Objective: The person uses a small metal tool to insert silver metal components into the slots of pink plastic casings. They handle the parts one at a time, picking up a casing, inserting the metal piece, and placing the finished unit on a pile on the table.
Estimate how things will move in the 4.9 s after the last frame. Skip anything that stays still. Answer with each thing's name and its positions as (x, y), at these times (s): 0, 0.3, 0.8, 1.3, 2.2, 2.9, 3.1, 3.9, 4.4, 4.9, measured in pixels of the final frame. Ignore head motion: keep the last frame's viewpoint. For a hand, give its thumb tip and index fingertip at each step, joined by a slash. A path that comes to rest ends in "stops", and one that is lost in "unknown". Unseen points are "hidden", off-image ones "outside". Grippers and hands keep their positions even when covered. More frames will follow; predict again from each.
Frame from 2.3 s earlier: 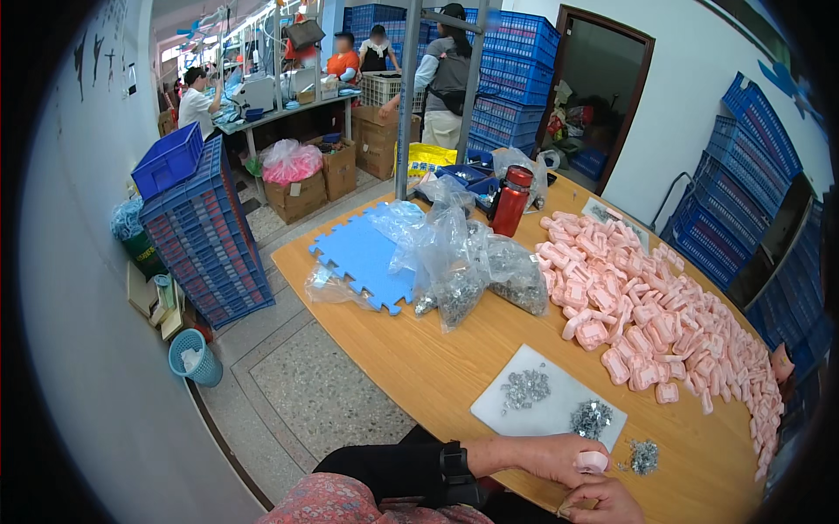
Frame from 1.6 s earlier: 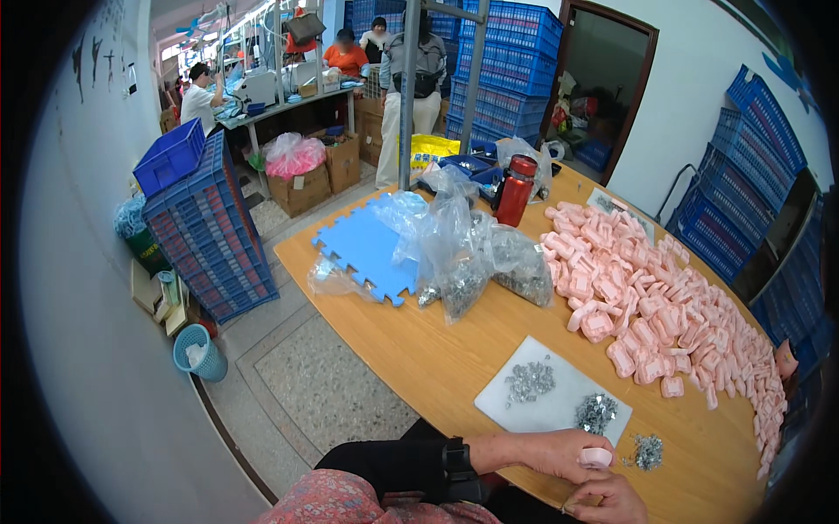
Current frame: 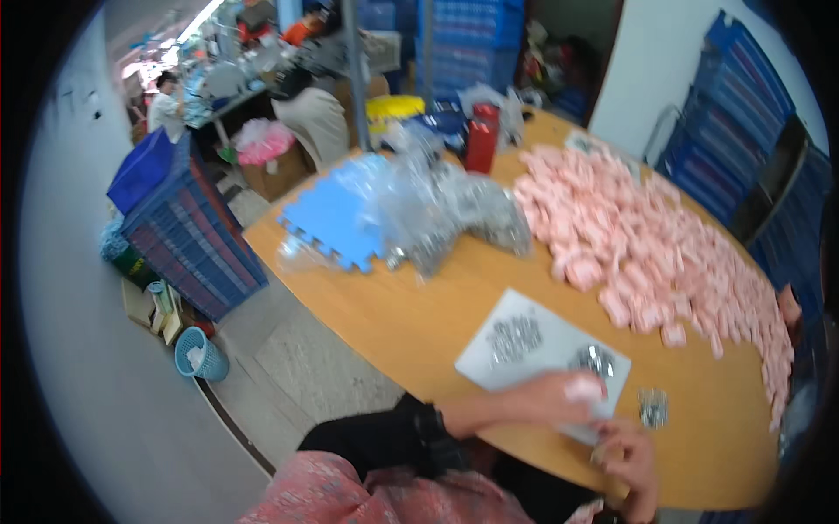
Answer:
pink plastic casing: (583, 389) (555, 397) (558, 414) (540, 402) (477, 376) (475, 378) (476, 377) (532, 371) stops
small thin metal tool: hidden (611, 407) (588, 406) (603, 408) (546, 335) (547, 333) (555, 327) (564, 382) stops
left hand: (590, 415)/(600, 393) (555, 342)/(594, 377) (565, 365)/(590, 394) (546, 353)/(574, 387) (467, 331)/(508, 351) (465, 334)/(507, 354) (469, 334)/(508, 352) (545, 385)/(560, 358) (556, 383)/(566, 362) (554, 380)/(565, 359)
right hand: (600, 452)/(603, 449) (612, 415)/(616, 412) (585, 414)/(591, 405) (605, 412)/(609, 409) (551, 344)/(549, 337) (549, 344)/(552, 338) (552, 347)/(555, 349) (560, 391)/(567, 386) stops

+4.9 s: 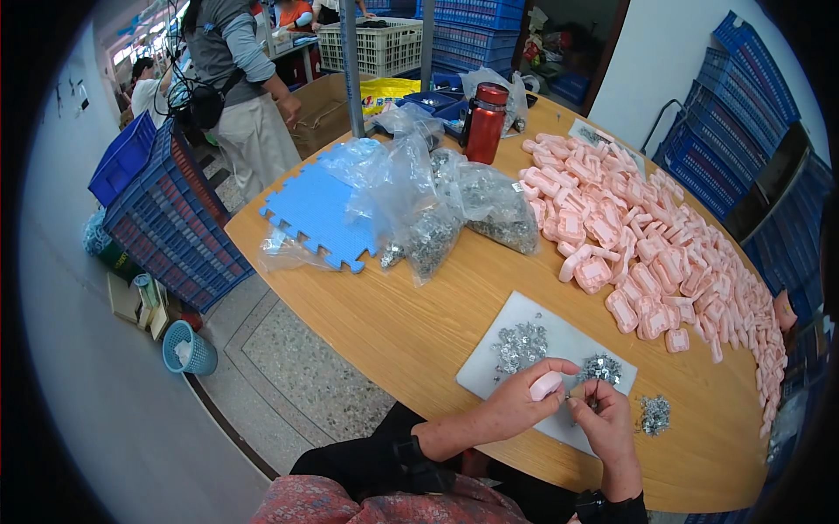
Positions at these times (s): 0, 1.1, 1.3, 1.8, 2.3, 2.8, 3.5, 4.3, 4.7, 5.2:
pink plastic casing: (545, 385) (558, 382) (564, 387) (556, 404) (549, 415) (551, 423) (555, 426) (571, 433) (562, 437) (561, 438)
small thin metal tool: (573, 397) (602, 415) (610, 413) (608, 420) (609, 419) (585, 416) (607, 425) (636, 407) (622, 409) hidden
left hand: (564, 395)/(576, 372) (568, 354)/(583, 355) (570, 353)/(591, 362) (561, 374)/(584, 383) (549, 380)/(579, 388) (554, 389)/(581, 398) (562, 391)/(584, 397) (570, 412)/(579, 402) (571, 430)/(580, 408) (569, 431)/(578, 410)
right hand: (571, 404)/(578, 403) (603, 417)/(605, 416) (614, 417)/(616, 416) (607, 426)/(612, 426) (612, 423)/(613, 423) (581, 422)/(589, 417) (585, 418)/(585, 415) (601, 416)/(600, 408) (587, 424)/(594, 410) (585, 421)/(593, 406)

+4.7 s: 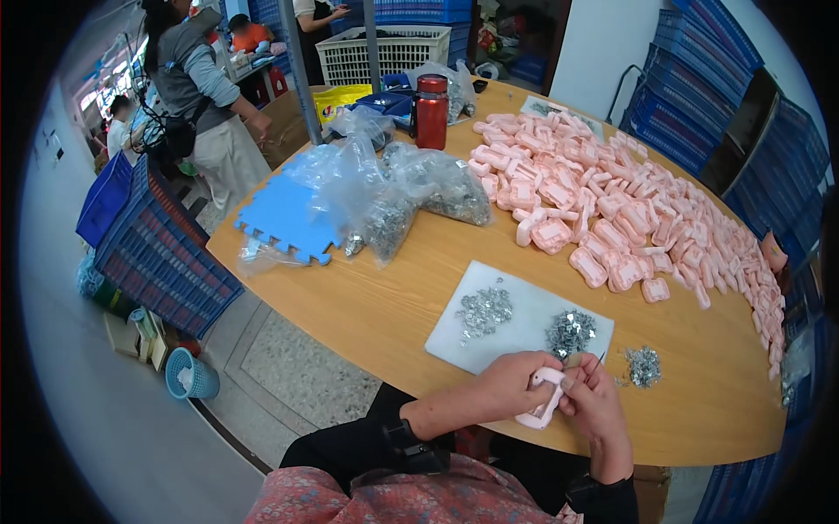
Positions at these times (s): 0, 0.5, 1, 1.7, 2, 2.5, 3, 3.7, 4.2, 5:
pink plastic casing: (541, 397) (541, 398) (540, 396) (504, 367) (509, 376) (507, 380) (521, 383) (627, 494) hidden hidden
small thin metal tool: (599, 362) hidden hidden hidden (568, 368) (569, 366) (578, 378) hidden hidden hidden
small silver metal contact: hidden hidden hidden (526, 361) (528, 368) (530, 380) (543, 385) hidden hidden hidden
left hand: (549, 389)/(556, 367) (546, 389)/(554, 368) (543, 383)/(551, 363) (513, 342)/(537, 355) (517, 353)/(542, 364) (519, 359)/(541, 379) (533, 362)/(559, 382) (558, 409)/(565, 416) (591, 471)/(596, 462) (579, 417)/(559, 407)
right hand: (565, 380)/(570, 366) (562, 378)/(569, 363) (559, 374)/(565, 361) (547, 370)/(554, 349) (538, 373)/(541, 360) (541, 375)/(538, 374) (550, 385)/(549, 367) (645, 498)/(643, 497) (562, 506)/(563, 497) (561, 450)/(560, 439)

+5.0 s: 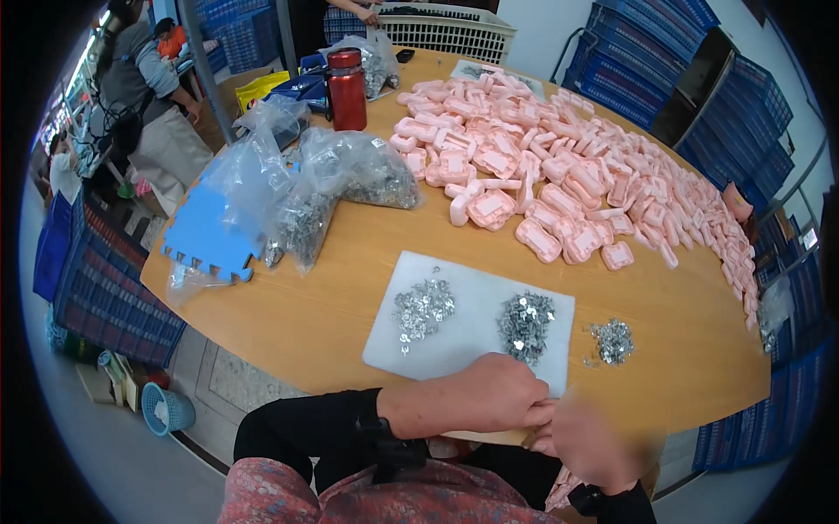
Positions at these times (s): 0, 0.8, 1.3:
left hand: (547, 413)/(523, 403) (539, 398)/(525, 386) (541, 396)/(566, 377)
right hand: (532, 451)/(530, 438) (535, 429)/(536, 421) (525, 428)/(523, 418)

